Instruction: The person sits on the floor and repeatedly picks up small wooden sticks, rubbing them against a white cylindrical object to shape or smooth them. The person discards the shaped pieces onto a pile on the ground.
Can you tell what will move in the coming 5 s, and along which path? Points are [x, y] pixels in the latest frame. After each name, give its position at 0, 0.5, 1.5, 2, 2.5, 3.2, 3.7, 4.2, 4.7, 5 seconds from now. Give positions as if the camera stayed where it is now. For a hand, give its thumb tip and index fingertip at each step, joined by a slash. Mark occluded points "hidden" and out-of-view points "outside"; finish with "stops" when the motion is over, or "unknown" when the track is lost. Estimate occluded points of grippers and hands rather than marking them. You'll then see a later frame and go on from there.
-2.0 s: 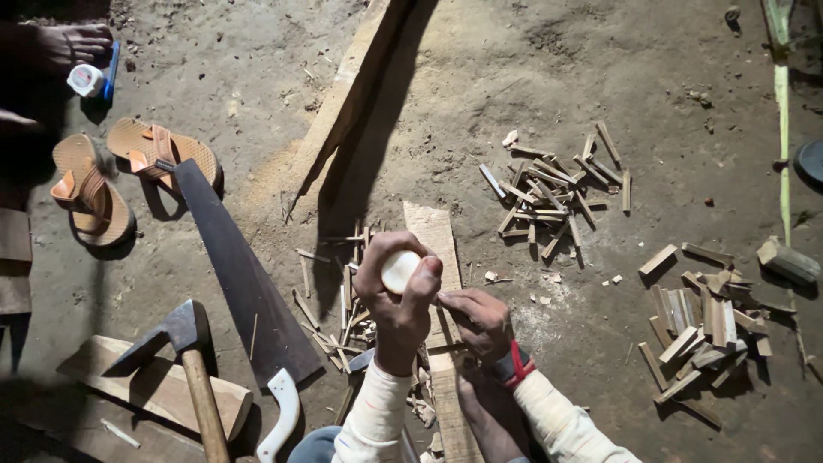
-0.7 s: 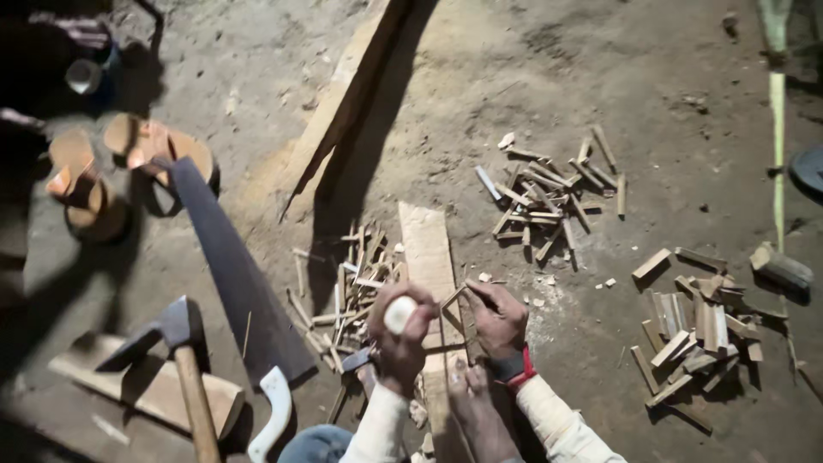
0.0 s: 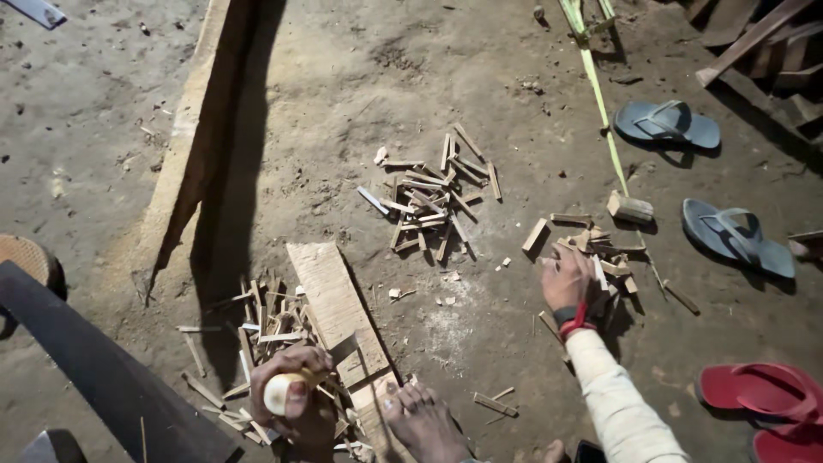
chisel with white-capped handle: [288, 392] [268, 384] [312, 356] [330, 365] [314, 368] [327, 370] [334, 380] [310, 366] [326, 382] [321, 388]
left hand: [295, 381]/[293, 362] [299, 358]/[278, 358] [333, 338]/[336, 323] [351, 349]/[352, 330] [333, 350]/[331, 329] [345, 355]/[346, 335] [348, 372]/[344, 342] [331, 355]/[335, 334] [341, 370]/[342, 348] [329, 360]/[329, 344]
right hand: [544, 257]/[551, 237] [513, 251]/[513, 230] [367, 354]/[356, 335] [357, 356]/[355, 343] [359, 356]/[355, 339] [352, 359]/[348, 341] [348, 357]/[344, 338] [349, 343]/[345, 324] [351, 353]/[344, 332] [342, 372]/[334, 351]

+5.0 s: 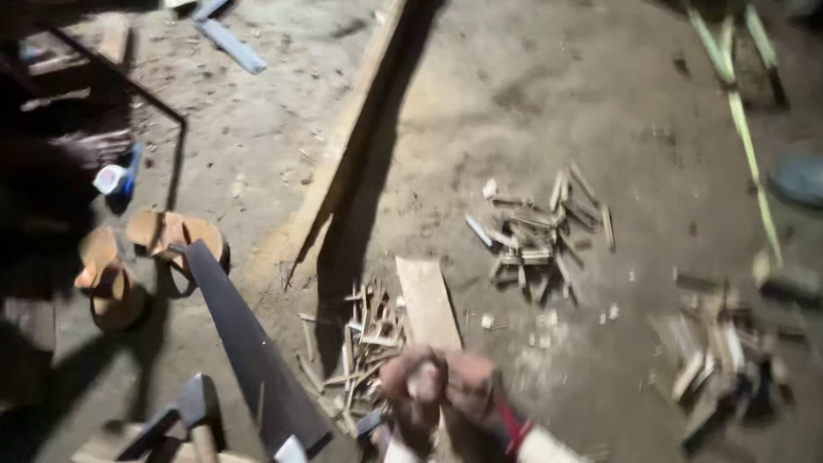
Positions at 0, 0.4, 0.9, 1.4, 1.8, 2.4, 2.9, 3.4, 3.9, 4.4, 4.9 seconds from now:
chisel with white-capped handle: [420, 382] [356, 356] [374, 363] [403, 349] [414, 366] [409, 363] [429, 373] [416, 364] [425, 377] [433, 357] [379, 362]
small wooden stick: hidden [437, 360] [436, 362] [451, 366] hidden hidden hidden [459, 358] [456, 356] [452, 355] [449, 353]
left hand: [431, 357]/[432, 344] [373, 346]/[357, 333] [382, 350]/[392, 340] [420, 331]/[420, 328] [433, 350]/[431, 337] [430, 347]/[428, 336] [441, 367]/[437, 345] [435, 360]/[438, 340] [445, 361]/[441, 338] [446, 354]/[439, 333] [384, 352]/[393, 345]
right hand: [435, 381]/[429, 358] [438, 368]/[434, 346] [438, 366]/[436, 348] [444, 368]/[439, 353] [441, 374]/[441, 352] [442, 376]/[441, 355] [446, 371]/[443, 351] [448, 356]/[447, 338] [451, 366]/[452, 344] [450, 371]/[448, 354] [461, 353]/[461, 340]

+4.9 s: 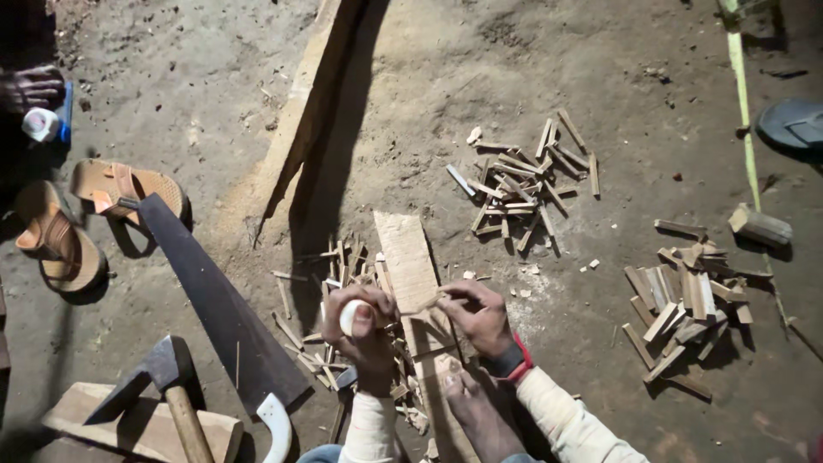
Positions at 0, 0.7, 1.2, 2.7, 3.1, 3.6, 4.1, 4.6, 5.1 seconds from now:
chisel with white-capped handle: [356, 318] [359, 335] [350, 339] [362, 322] [382, 316] [396, 326] [384, 320] [403, 337] [391, 339]
small wooden stick: [428, 305] [553, 195] hidden hidden hidden hidden hidden hidden hidden
small wooden stick: hidden hidden [644, 279] [420, 317] [434, 317] [442, 325] stops
left hand: [360, 309]/[371, 300] [358, 325]/[369, 312] [353, 326]/[362, 311] [379, 310]/[381, 292] [407, 298]/[402, 291] [427, 313]/[414, 296] [410, 308]/[403, 291] [432, 325]/[423, 299] [421, 321]/[412, 300]
right hand: [441, 303]/[440, 291] [545, 215]/[569, 202] [633, 282]/[643, 268] [425, 320]/[424, 301] [430, 319]/[426, 306] [423, 324]/[421, 307] [426, 320]/[426, 307] [422, 327]/[421, 311] [418, 321]/[432, 305]

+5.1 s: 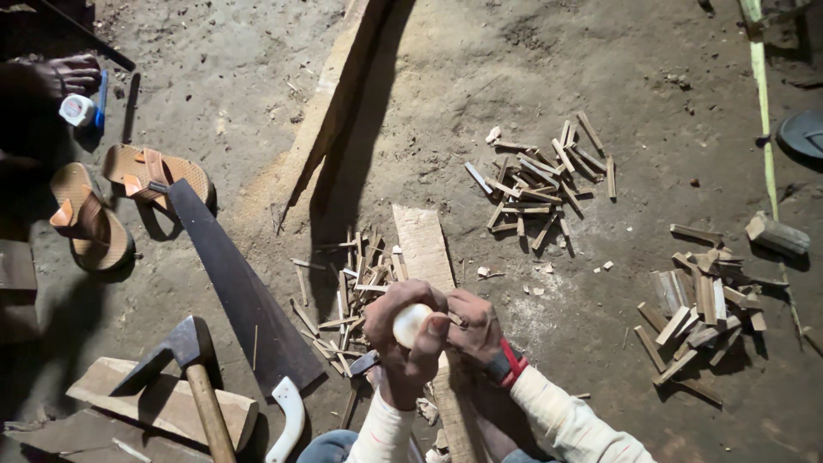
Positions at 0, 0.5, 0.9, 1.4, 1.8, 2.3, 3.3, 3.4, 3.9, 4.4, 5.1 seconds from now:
chisel with white-capped handle: [413, 325] [430, 334] [413, 319] [426, 324] [444, 333] [405, 309] [404, 303] [403, 304] [364, 320] [327, 327] [373, 325]
small wooden stick: [454, 318] [453, 315] [453, 313] [449, 312] [446, 312] [443, 311] [505, 276] [527, 238] [530, 211] stops
left hand: [442, 309]/[434, 289] [454, 331]/[451, 306] [439, 307]/[409, 284] [450, 305]/[431, 281] [470, 319]/[448, 295] [426, 296]/[411, 282] [423, 288]/[414, 283] [423, 291]/[413, 284] [392, 293]/[370, 292] [358, 283]/[336, 287] [401, 295]/[376, 296]
right hand: [433, 316]/[447, 301] [439, 323]/[437, 301] [435, 319]/[437, 303] [431, 308]/[429, 290] [431, 314]/[425, 293] [449, 311]/[444, 288] [529, 272]/[526, 255] [552, 235]/[565, 213] [673, 288]/[684, 268] [658, 290]/[677, 272] [658, 294]/[675, 273]

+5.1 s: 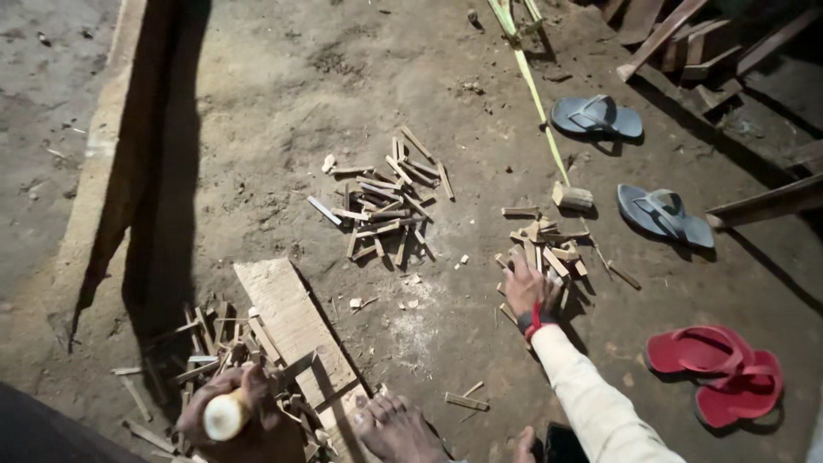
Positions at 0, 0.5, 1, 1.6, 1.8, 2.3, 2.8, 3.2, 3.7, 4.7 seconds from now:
chisel with white-capped handle: [228, 414] [245, 404] [244, 395] [237, 390] [257, 377] [272, 371] [277, 364] [294, 360] [270, 381] [337, 384]
small wooden stick: [511, 264] [413, 297] [384, 318] [332, 352] [341, 356] hidden hidden hidden hidden hidden
left hand: [255, 364]/[224, 377] [274, 361]/[241, 378] [275, 352]/[244, 367] [267, 373]/[248, 351] [288, 352]/[272, 340] [304, 347]/[288, 333] [313, 337]/[293, 330] [326, 330]/[301, 324] [308, 358]/[283, 338] [385, 370]/[354, 355]
right hand: [504, 269]/[511, 247] [418, 294]/[416, 270] [386, 327]/[379, 315] [328, 364]/[326, 346] [330, 358]/[329, 344] [325, 364]/[323, 341] [325, 363]/[323, 341] [315, 368]/[317, 352] [328, 361]/[328, 343] [329, 374]/[333, 356]

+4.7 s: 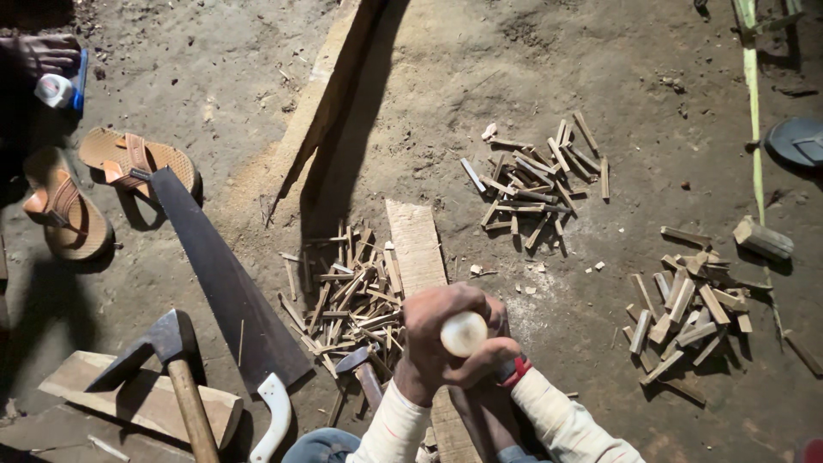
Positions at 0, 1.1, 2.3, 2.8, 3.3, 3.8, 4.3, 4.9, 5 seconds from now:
chisel with white-capped handle: [464, 333] [439, 315] [377, 279] [400, 270] [424, 279] [424, 277] [371, 313] [361, 276] [363, 270]
small wooden stick: hidden hidden [447, 305] [456, 311] [451, 302] [447, 293] [442, 284] [432, 292] [432, 292]
left hand: [515, 339]/[486, 314] [463, 317]/[444, 287] [413, 265]/[374, 247] [437, 260]/[403, 238] [468, 275]/[432, 246] [468, 278]/[429, 251] [400, 297]/[378, 288] [395, 259]/[372, 252] [394, 254]/[372, 249]
right hand: [438, 325]/[445, 311] [437, 319]/[441, 303] [447, 304]/[443, 290] [451, 310]/[444, 297] [451, 314]/[450, 298] [444, 313]/[444, 297] [447, 286]/[444, 268] [436, 295]/[431, 278] [436, 294]/[433, 280]

